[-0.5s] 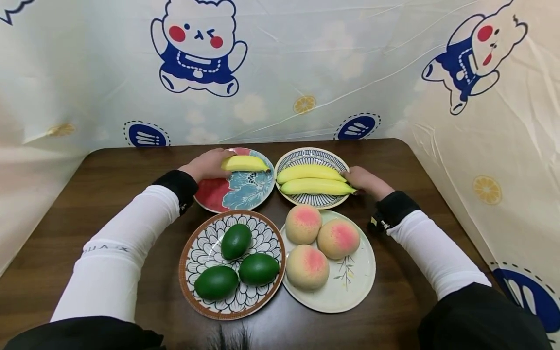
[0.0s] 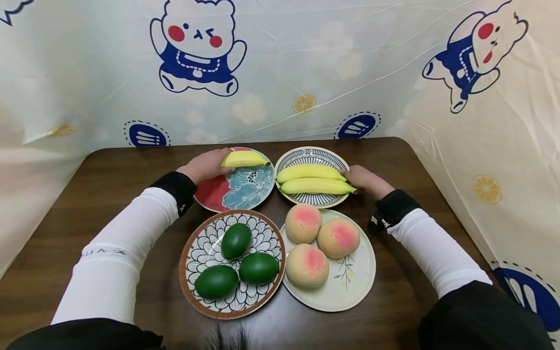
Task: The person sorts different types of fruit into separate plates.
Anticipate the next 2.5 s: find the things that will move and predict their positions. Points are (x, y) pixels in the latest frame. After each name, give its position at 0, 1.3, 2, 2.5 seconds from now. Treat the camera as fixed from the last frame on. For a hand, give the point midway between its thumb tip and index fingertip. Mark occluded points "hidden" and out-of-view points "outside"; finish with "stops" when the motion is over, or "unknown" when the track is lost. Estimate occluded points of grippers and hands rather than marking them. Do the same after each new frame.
yellow banana: (244, 158) (308, 138) (318, 151) (318, 155)
left hand: (229, 163) (293, 141) (304, 149) (305, 151)

